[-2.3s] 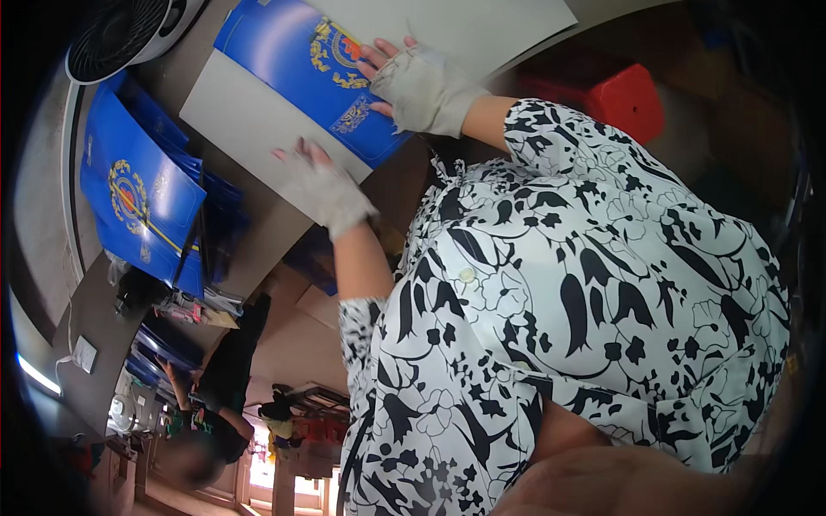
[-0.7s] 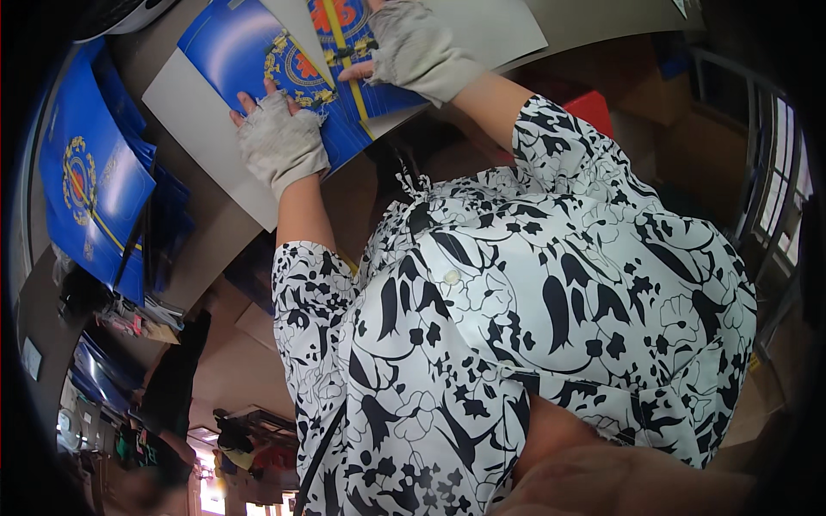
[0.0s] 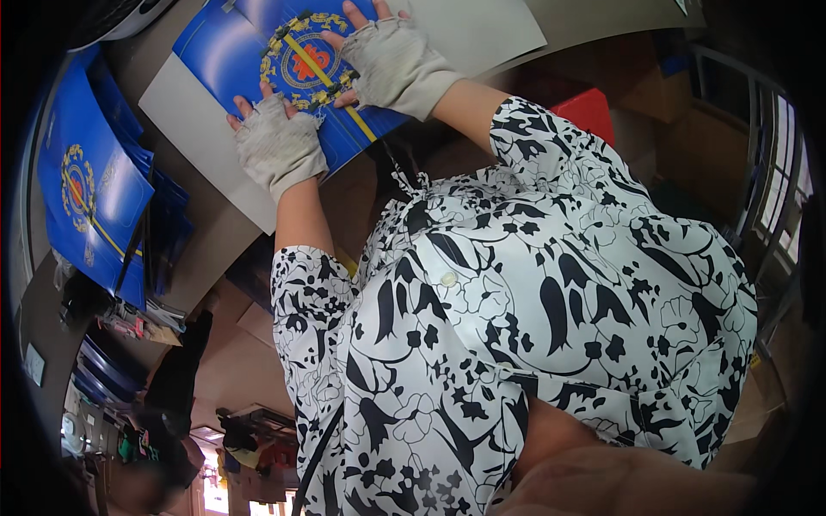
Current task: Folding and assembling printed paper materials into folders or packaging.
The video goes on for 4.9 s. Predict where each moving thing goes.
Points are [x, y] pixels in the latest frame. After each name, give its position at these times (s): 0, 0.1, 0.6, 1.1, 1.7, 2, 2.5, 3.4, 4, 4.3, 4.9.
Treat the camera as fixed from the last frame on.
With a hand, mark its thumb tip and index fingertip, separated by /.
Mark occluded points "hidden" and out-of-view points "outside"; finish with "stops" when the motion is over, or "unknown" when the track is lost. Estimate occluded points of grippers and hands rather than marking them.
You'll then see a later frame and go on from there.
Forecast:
blue printed sheet with white back: [307, 58] [308, 57] [298, 53] [288, 49] [414, 25] [404, 28] [341, 13] hidden [100, 43] [75, 92] [75, 92]
blue printed sheet with white back: [194, 126] [194, 126] [194, 126] [194, 126] [194, 126] [194, 126] [194, 126] [194, 126] [194, 126] [194, 126] [394, 24]
left hand: [286, 102]/[261, 84] [286, 101]/[262, 84] [288, 100]/[261, 83] [322, 108]/[305, 79] [395, 121]/[379, 85] [388, 132]/[369, 91] [341, 93]/[323, 64] [248, 144]/[205, 113] [117, 134]/[115, 99] [254, 136]/[225, 125] [241, 124]/[228, 125]
right hand: [340, 99]/[332, 28] [342, 98]/[336, 28] [339, 94]/[327, 32] [361, 96]/[347, 39] outside unknown

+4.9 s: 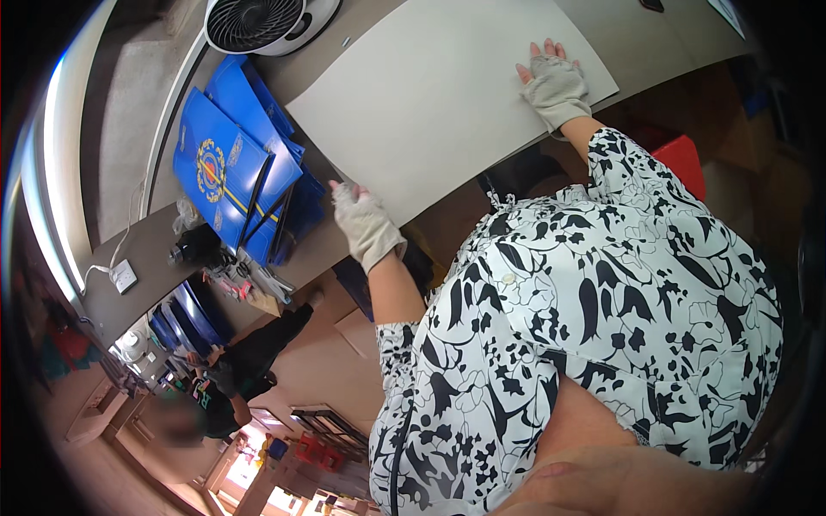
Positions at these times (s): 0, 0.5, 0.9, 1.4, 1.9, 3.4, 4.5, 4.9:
blue printed sheet with white back: [441, 98] [440, 102] [418, 109] [426, 94] [434, 94] [449, 96] [399, 154] [436, 112]
left hand: [353, 182]/[342, 181] [421, 127]/[388, 99] [407, 127]/[376, 104] [414, 125]/[382, 105] [442, 146]/[414, 126] [432, 160]/[393, 149] [326, 177]/[289, 188] [424, 187]/[383, 183]
right hand: [519, 70]/[533, 44] [491, 64]/[504, 34] [430, 113]/[441, 100] [424, 116]/[432, 111] [428, 116]/[432, 107] unknown

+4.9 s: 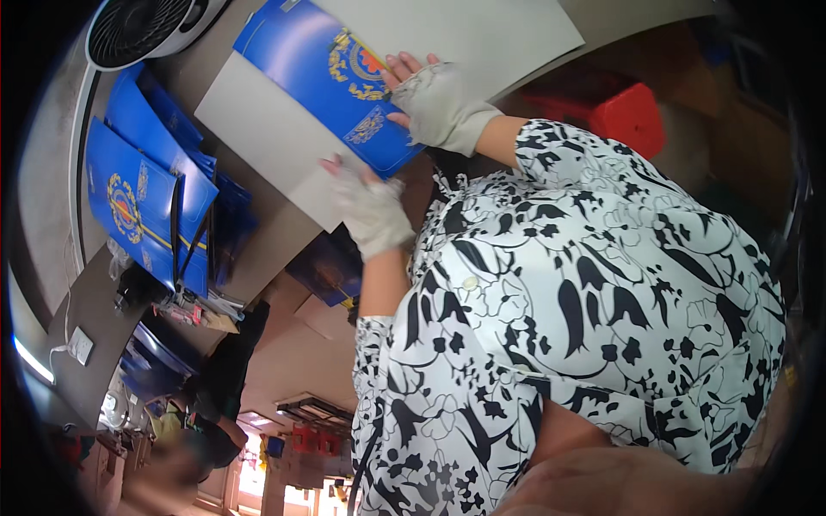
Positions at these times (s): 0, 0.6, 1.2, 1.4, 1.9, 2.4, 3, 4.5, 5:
blue printed sheet with white back: [387, 67] [353, 85] [320, 106] [330, 98] [321, 95] [321, 94] [318, 90] [316, 96] [316, 89]
left hand: [367, 159]/[319, 156] [311, 163]/[268, 166] [314, 148]/[287, 138] [316, 140]/[290, 128] [316, 135]/[292, 122] [315, 134]/[289, 121] [347, 128]/[330, 103] stops
right hand: [394, 116]/[387, 73] [460, 1]/outside [376, 131]/[343, 88] [367, 105]/[358, 45] [364, 132]/[332, 77] [361, 128]/[331, 77] [361, 113]/[333, 71] [390, 161]/[375, 151] [390, 158]/[372, 146]

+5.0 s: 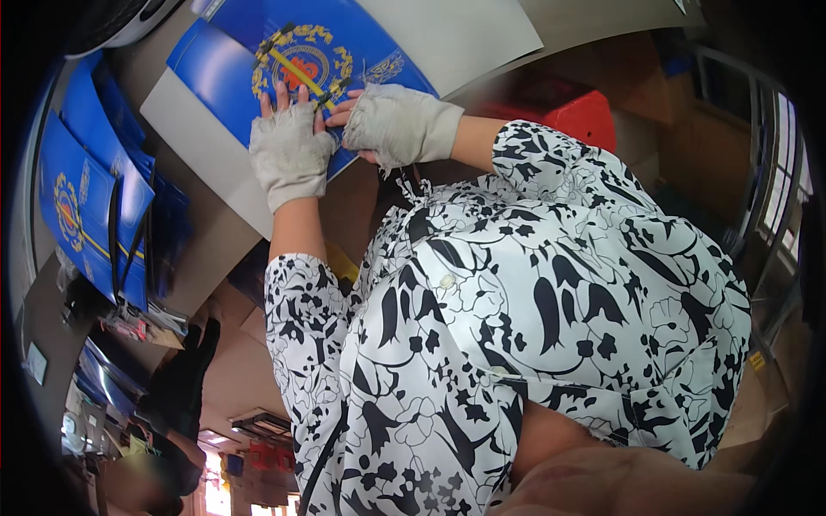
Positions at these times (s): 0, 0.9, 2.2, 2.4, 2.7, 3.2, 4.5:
blue printed sheet with white back: [297, 71] [355, 65] outside outside outside outside outside
left hand: [316, 115]/[304, 88] [392, 142]/[380, 108] [386, 7]/outside [397, 9]/outside [416, 29]/[403, 10] [406, 35]/[393, 15] outside
right hand: [363, 152]/[346, 137] [413, 110]/[370, 87] outside outside outside unknown

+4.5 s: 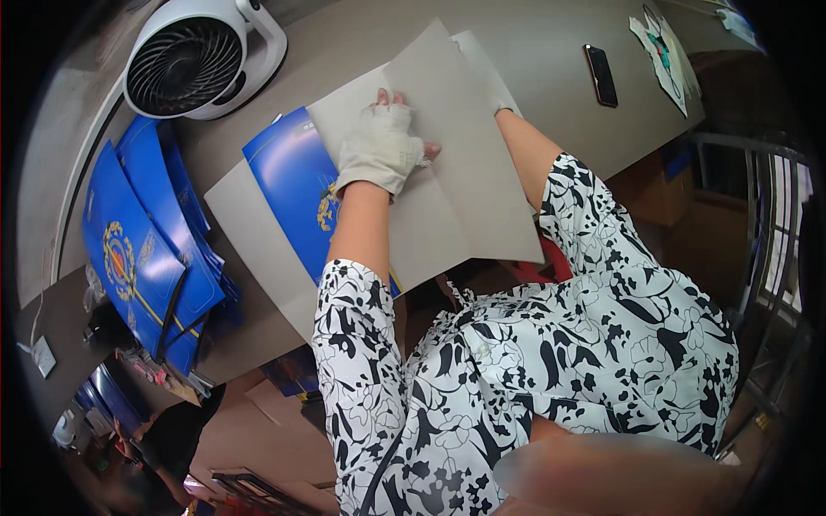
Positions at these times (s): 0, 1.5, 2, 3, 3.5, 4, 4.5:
blue printed sheet with white back: [394, 187] [401, 194] [385, 188] [387, 180] [375, 201] [371, 209] [361, 214]
left hand: [428, 145]/[397, 92] [364, 159]/[344, 122] [352, 207]/[317, 186] [322, 133]/[302, 138] [316, 141]/[284, 120] [313, 154]/[285, 131] [306, 161]/[275, 144]
right hand: [445, 38]/[427, 70] [429, 53]/[418, 66] [402, 91]/[405, 73] [384, 92]/[395, 64] [359, 114]/[372, 75] [421, 286]/[395, 239] [421, 292]/[391, 247]

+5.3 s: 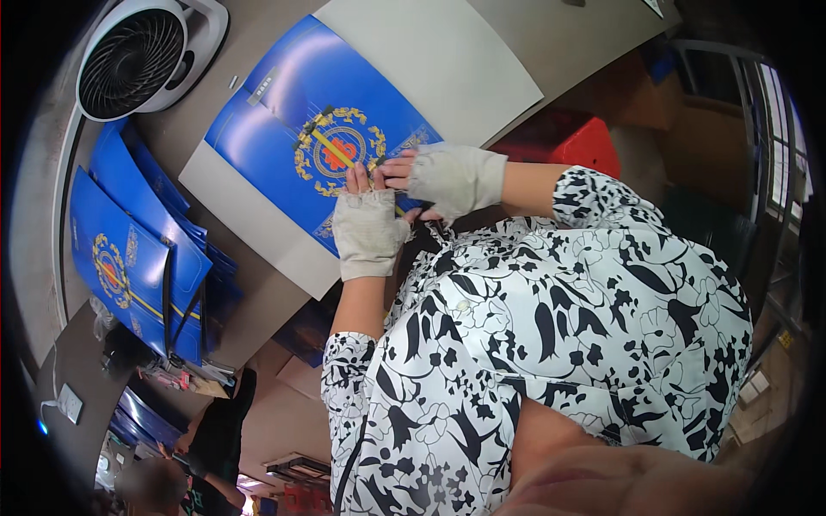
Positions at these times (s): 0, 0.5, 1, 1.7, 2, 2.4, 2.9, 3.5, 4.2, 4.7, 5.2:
blue printed sheet with white back: [329, 144] [342, 144] [384, 165] [344, 149] [329, 201] [151, 354] [77, 288] [90, 277] stops
blue printed sheet with white back: [432, 71] [432, 71] [432, 71] [432, 71] [432, 71] [432, 71] [432, 71] [432, 71] [373, 237] [373, 237] [418, 194]
left hand: [412, 213]/[374, 167] [426, 218]/[389, 174] [445, 249]/[423, 201] [399, 253]/[388, 201] [389, 313]/[387, 270] [216, 496]/[199, 485] [145, 402]/[113, 377] [292, 332]/[247, 326] [259, 315]/[238, 299] [246, 307]/[232, 280] [343, 280]/[292, 242]
right hand: [426, 219]/[389, 181] [402, 167]/[366, 121] [392, 101]/[367, 54] [412, 179]/[399, 127] [450, 305]/[446, 262] [513, 225]/[544, 201] unknown

